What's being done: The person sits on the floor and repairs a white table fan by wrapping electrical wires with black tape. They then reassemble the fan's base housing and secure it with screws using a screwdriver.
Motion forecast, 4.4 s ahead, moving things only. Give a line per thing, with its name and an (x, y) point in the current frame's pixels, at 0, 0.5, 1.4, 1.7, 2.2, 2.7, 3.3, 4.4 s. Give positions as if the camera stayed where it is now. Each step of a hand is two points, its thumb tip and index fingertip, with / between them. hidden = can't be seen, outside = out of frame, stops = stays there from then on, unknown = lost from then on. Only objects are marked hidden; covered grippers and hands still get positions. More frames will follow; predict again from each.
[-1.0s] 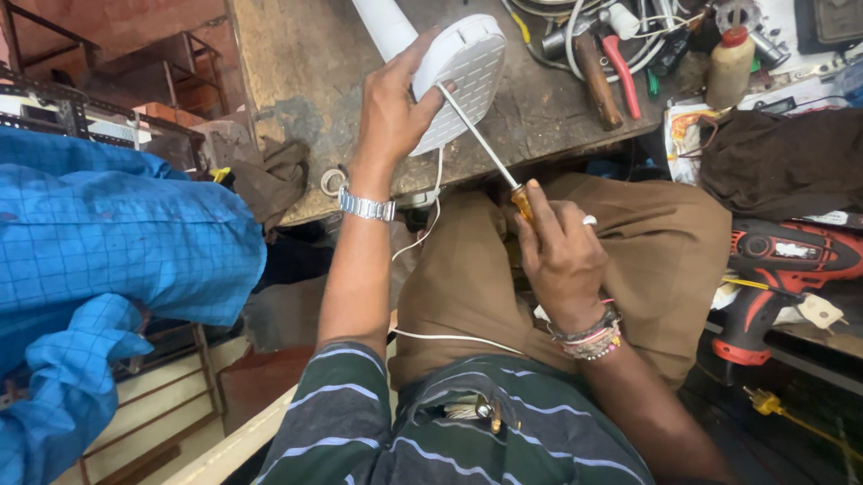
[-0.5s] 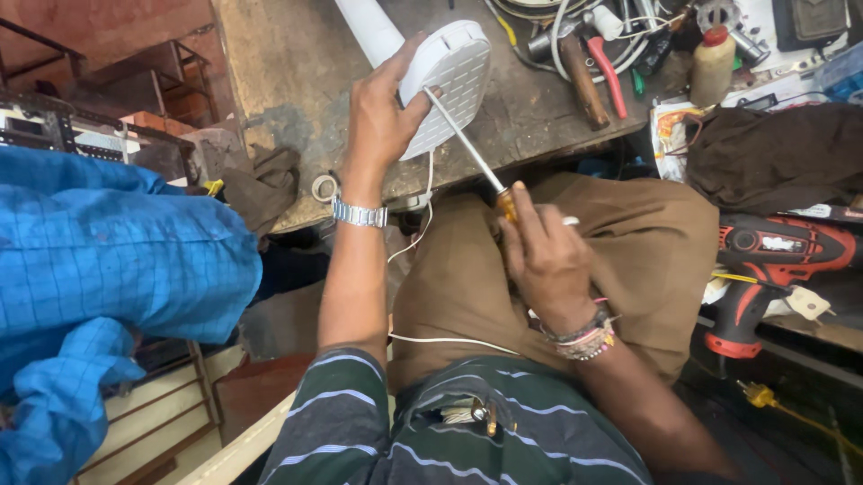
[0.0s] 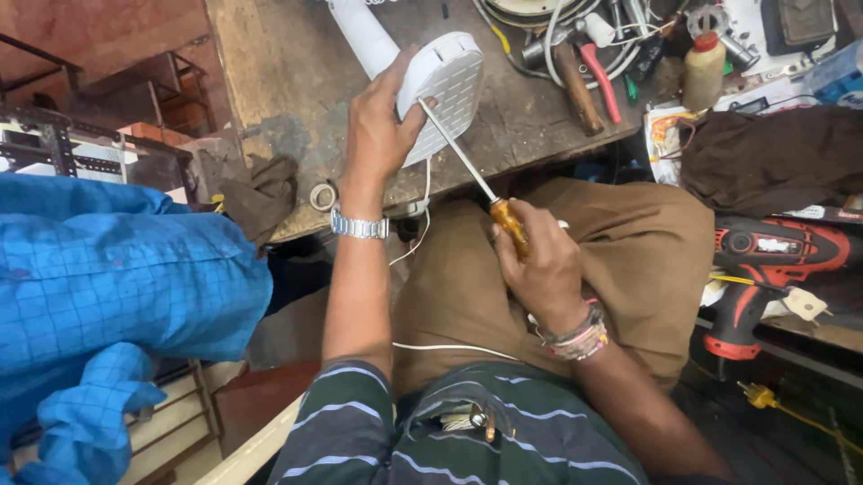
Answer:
screwdriver with amber handle: (489, 195) (484, 200) (512, 232) (558, 193) (528, 115) (524, 107) (525, 114) (532, 100)
white table fan: (418, 81) (414, 72) (409, 83) (410, 82) (410, 88) (425, 104) stops
left hand: (425, 100)/(410, 45) (428, 108)/(411, 47) (413, 146)/(382, 92) (409, 155)/(381, 126) (405, 164)/(375, 120) (325, 173)/(314, 152) (344, 183)/(336, 177) (496, 348)/(500, 320)
right hand: (500, 227)/(516, 195) (491, 228)/(496, 208) (528, 258)/(520, 241) (560, 224)/(576, 191) (556, 153)/(535, 122) (545, 149)/(530, 118) (539, 156)/(528, 121) (550, 178)/(548, 164)

